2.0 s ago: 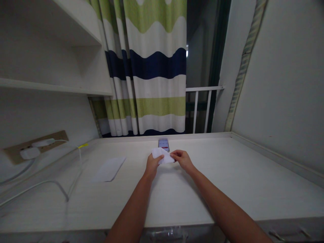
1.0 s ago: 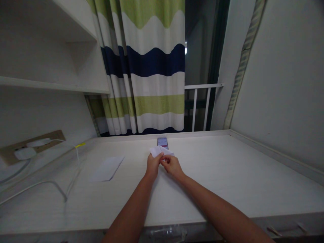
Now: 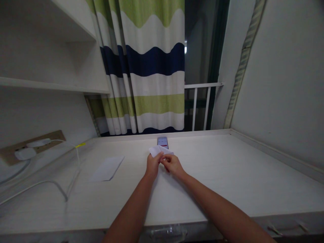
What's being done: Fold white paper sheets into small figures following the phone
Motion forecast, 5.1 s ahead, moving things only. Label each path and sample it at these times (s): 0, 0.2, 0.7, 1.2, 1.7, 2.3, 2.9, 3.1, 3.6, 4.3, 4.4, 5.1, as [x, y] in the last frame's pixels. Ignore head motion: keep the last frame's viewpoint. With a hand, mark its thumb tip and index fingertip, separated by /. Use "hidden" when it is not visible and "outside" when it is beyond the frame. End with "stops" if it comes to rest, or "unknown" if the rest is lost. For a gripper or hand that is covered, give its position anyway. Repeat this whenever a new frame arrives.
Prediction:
folded white paper: [160, 151] [158, 150] [163, 154] [167, 158] [168, 160] [170, 163] [171, 164] [168, 165] [167, 165] [170, 166] stops
left hand: [163, 152]/[161, 150] [160, 151]/[158, 148] [168, 157]/[165, 151] [160, 148]/[167, 148] [166, 152]/[167, 151] [168, 155]/[168, 151] unknown
right hand: [160, 159]/[159, 163] [167, 153]/[166, 160] [169, 152]/[168, 152] [170, 151]/[170, 153] [169, 153]/[169, 154] [167, 155]/[166, 155] [168, 155]/[169, 155] [168, 154]/[168, 155] [168, 156]/[167, 156] [169, 155]/[168, 157] stops

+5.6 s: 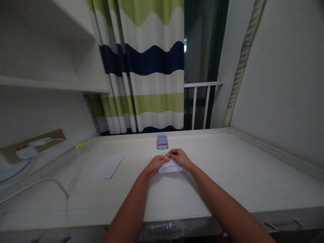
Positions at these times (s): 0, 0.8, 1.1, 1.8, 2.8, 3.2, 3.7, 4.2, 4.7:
folded white paper: [171, 166] [171, 165] [171, 163] [171, 161] [172, 158] [171, 160] [168, 154] [163, 151] [163, 152]
left hand: [171, 160]/[170, 164] [171, 159]/[170, 163] [171, 156]/[171, 162] [170, 154]/[170, 161] [166, 151]/[169, 159] [171, 157]/[168, 152] [165, 153]/[167, 153] [159, 149]/[161, 149] [159, 150]/[161, 149]
right hand: [166, 155]/[167, 158] [167, 154]/[168, 157] [168, 152]/[169, 155] [168, 151]/[170, 156] [171, 148]/[170, 152] [169, 150]/[169, 154] [170, 149]/[168, 147] [170, 153]/[168, 146] [170, 153]/[168, 147]

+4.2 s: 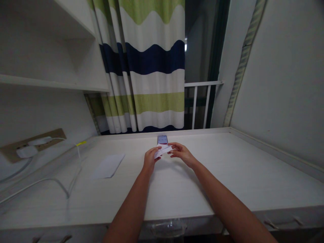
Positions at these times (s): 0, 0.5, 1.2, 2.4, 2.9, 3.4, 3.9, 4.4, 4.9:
left hand: [159, 148]/[161, 148] [160, 149]/[162, 148] [163, 150]/[166, 151] [166, 150]/[167, 151] [165, 150]/[165, 150] [165, 150]/[165, 151] [164, 150]/[164, 147] [165, 150]/[162, 145] [166, 153]/[164, 150]
right hand: [171, 152]/[168, 145] [171, 152]/[169, 146] [168, 155]/[166, 152] [172, 149]/[171, 151] [172, 149]/[173, 152] [172, 148]/[172, 148] [171, 148]/[174, 147] [171, 149]/[173, 148] [168, 153]/[169, 150]

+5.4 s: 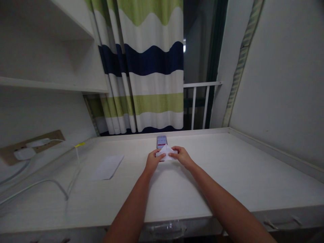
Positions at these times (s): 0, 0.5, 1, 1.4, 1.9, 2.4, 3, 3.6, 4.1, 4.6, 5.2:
left hand: [166, 154]/[165, 151] [165, 152]/[164, 151] [163, 150]/[163, 148] [161, 149]/[160, 144] [160, 151]/[163, 151] [164, 154]/[166, 152] [167, 156]/[165, 150] [166, 155]/[165, 150] stops
right hand: [168, 155]/[169, 152] [169, 153]/[171, 149] [171, 151]/[171, 148] [172, 151]/[171, 147] [173, 152]/[171, 151] [174, 152]/[170, 151] [172, 154]/[170, 149] [173, 153]/[171, 149] [173, 152]/[171, 150] [173, 150]/[172, 150] [173, 148]/[173, 149]

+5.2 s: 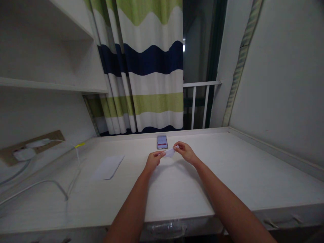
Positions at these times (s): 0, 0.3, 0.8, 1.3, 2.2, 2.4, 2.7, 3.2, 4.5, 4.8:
left hand: [166, 153]/[166, 152] [165, 152]/[166, 151] [166, 153]/[167, 153] [167, 155]/[168, 156] [167, 155]/[169, 158] [167, 155]/[169, 157] [167, 154]/[168, 160] [167, 153]/[167, 162] [166, 154]/[164, 153] [168, 155]/[165, 153]
right hand: [173, 148]/[174, 149] [174, 147]/[175, 148] [172, 150]/[171, 148] [170, 152]/[170, 153] [171, 150]/[172, 152] [171, 148]/[172, 152] [173, 146]/[171, 149] [176, 143]/[172, 147] [170, 150]/[172, 148] [167, 154]/[166, 153]

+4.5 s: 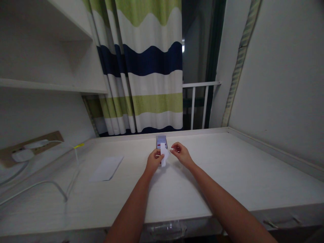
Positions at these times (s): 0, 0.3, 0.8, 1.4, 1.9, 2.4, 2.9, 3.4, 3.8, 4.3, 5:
right hand: [170, 150]/[171, 148] [166, 155]/[166, 153] [167, 155]/[167, 153] [167, 154]/[168, 152] [170, 154]/[169, 150] [171, 155]/[168, 152] [169, 157]/[166, 155] [169, 157]/[166, 156] [169, 156]/[168, 157] [168, 156]/[167, 155] [170, 155]/[166, 149]

